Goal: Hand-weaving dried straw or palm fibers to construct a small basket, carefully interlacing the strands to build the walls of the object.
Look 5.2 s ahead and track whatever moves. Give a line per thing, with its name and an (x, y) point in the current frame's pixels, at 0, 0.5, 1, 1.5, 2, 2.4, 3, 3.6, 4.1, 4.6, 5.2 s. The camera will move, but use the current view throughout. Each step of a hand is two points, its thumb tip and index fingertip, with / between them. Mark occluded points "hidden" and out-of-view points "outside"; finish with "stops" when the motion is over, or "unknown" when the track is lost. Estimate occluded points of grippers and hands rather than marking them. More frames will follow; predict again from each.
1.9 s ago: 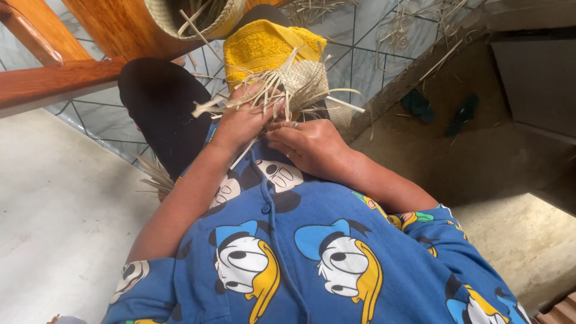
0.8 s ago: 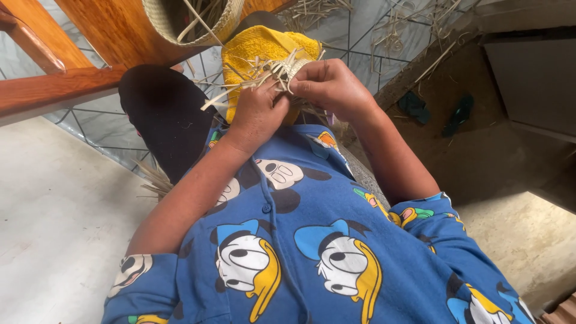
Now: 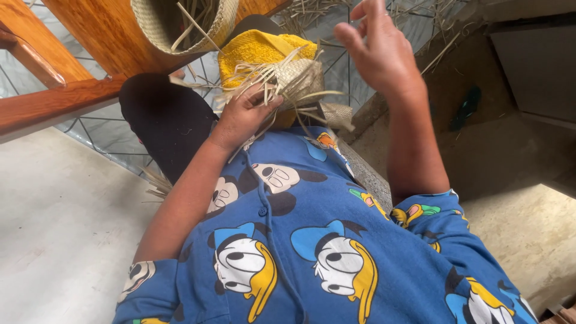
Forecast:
small partly woven straw basket: (292, 83) (285, 83) (279, 80) (283, 81) (279, 81) (267, 83) (279, 81) (278, 83) (281, 84) (281, 87) (282, 89)
small pink-handled tool: hidden hidden hidden hidden (345, 60) (336, 55) hidden hidden hidden hidden (383, 71)
left hand: (281, 99)/(282, 94) (276, 93)/(284, 89) (284, 94)/(288, 96) (278, 95)/(281, 98) (273, 88)/(277, 95) (274, 102)/(267, 110) (267, 88)/(262, 101) (271, 92)/(269, 89) (273, 91)/(278, 79) (275, 95)/(278, 102) (275, 99)/(282, 95)
right hand: (342, 28)/(355, 19) (315, 88)/(310, 84) (283, 94)/(279, 90) (291, 105)/(288, 109) (282, 96)/(279, 94) (275, 80)/(271, 81) (312, 133)/(292, 146) (281, 114)/(281, 112) (308, 78)/(303, 78) (317, 78)/(296, 81) (320, 92)/(300, 91)

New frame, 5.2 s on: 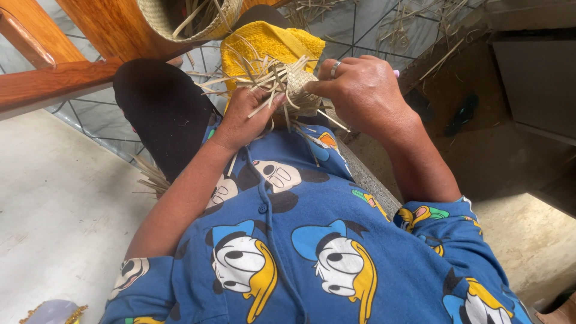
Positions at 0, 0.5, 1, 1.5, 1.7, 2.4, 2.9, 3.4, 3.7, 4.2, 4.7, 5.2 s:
small pink-handled tool: (396, 74) hidden hidden hidden hidden hidden hidden hidden hidden (359, 95) (362, 88) (359, 94)
left hand: (283, 96)/(290, 92) (286, 83)/(291, 95) (279, 86)/(281, 86) (257, 114)/(263, 106) (246, 91)/(268, 88) (276, 103)/(279, 100) (273, 92)/(271, 90) (271, 92)/(271, 91) (273, 89)/(270, 91) (276, 81)/(265, 87) (273, 92)/(272, 87) (277, 92)/(272, 90)
right hand: (330, 91)/(309, 89) (315, 86)/(301, 87) (307, 89)/(293, 90) (302, 82)/(295, 80) (302, 83)/(294, 79) (299, 85)/(292, 81) (296, 86)/(289, 83) (295, 92)/(288, 86) (295, 89)/(286, 87) (293, 98)/(281, 92) (299, 95)/(287, 88) (293, 97)/(283, 92)

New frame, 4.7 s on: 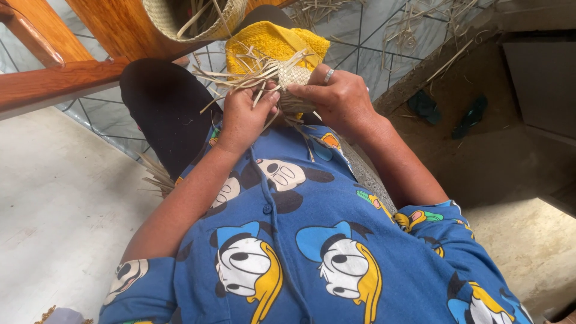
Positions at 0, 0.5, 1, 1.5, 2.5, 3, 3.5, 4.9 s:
left hand: (278, 92)/(277, 88) (281, 93)/(277, 91) (290, 93)/(279, 87) (292, 93)/(287, 93) (289, 93)/(294, 82) (278, 127)/(298, 123) (280, 92)/(286, 88) (295, 97)/(293, 96)
right hand: (304, 96)/(291, 89) (297, 98)/(287, 93) (314, 100)/(295, 96) (344, 84)/(315, 76) (311, 89)/(311, 85) (303, 73)/(306, 75) (297, 94)/(300, 91) (287, 79)/(294, 86)

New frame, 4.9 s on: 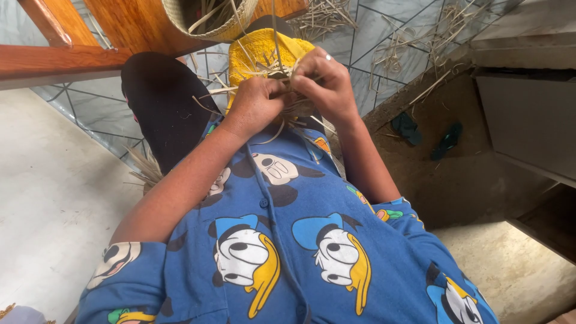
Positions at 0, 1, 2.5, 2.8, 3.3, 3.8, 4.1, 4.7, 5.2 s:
small partly woven straw basket: (288, 88) (291, 83) (299, 77) (302, 75) (308, 81) (303, 85) (299, 85) (301, 89) (299, 84)
left hand: (295, 97)/(293, 97) (286, 88)/(286, 82) (302, 72)/(310, 66) (298, 75)/(300, 68) (302, 100)/(291, 102) (297, 81)/(284, 95) (291, 78)/(277, 94) (293, 92)/(280, 103) (292, 96)/(278, 110)
right hand: (292, 76)/(298, 83) (310, 83)/(301, 84) (299, 63)/(307, 61) (306, 85)/(308, 94) (278, 123)/(278, 126) (272, 128)/(277, 130) (266, 129)/(266, 127) (265, 133)/(267, 132) (291, 121)/(280, 118)

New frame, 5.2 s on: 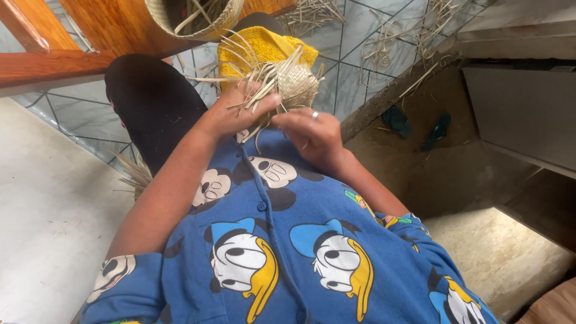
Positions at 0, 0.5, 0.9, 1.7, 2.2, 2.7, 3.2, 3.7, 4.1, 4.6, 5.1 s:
small pink-handled tool: hidden hidden hidden hidden hidden hidden hidden hidden (368, 49) (366, 35) hidden
left hand: (284, 99)/(270, 112) (288, 95)/(288, 93) (289, 92)/(291, 95) (287, 95)/(277, 98) (285, 98)/(274, 102) (277, 81)/(281, 80) (279, 84)/(281, 83) (270, 85)/(280, 83) (271, 79)/(274, 77) (273, 79)/(282, 76) (271, 80)/(272, 66)
right hand: (284, 124)/(273, 121) (301, 95)/(301, 90) (299, 89)/(302, 86) (291, 89)/(293, 85) (282, 91)/(286, 82) (294, 101)/(302, 92) (326, 80)/(331, 83) (302, 98)/(309, 96) (298, 62)/(301, 65) (300, 63)/(306, 67) (286, 75)/(289, 73)

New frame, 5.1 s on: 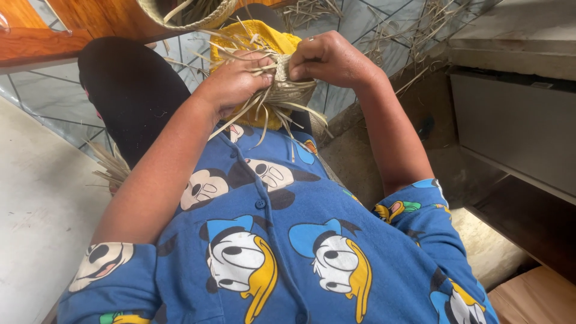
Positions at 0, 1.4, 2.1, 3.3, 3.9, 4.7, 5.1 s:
small partly woven straw basket: (286, 81) (285, 93) (291, 102) (279, 101) stops
left hand: (272, 79)/(273, 63) (281, 72)/(281, 86) (269, 91)/(279, 89) (265, 99)/(262, 108) (267, 94)/(260, 102) (261, 94)/(265, 94) (270, 101)/(275, 85)
right hand: (288, 76)/(291, 74) (287, 88)/(290, 81) (304, 93)/(305, 91) (286, 90)/(291, 88) (285, 93)/(289, 90) (284, 95)/(285, 94) (289, 101)/(282, 95)

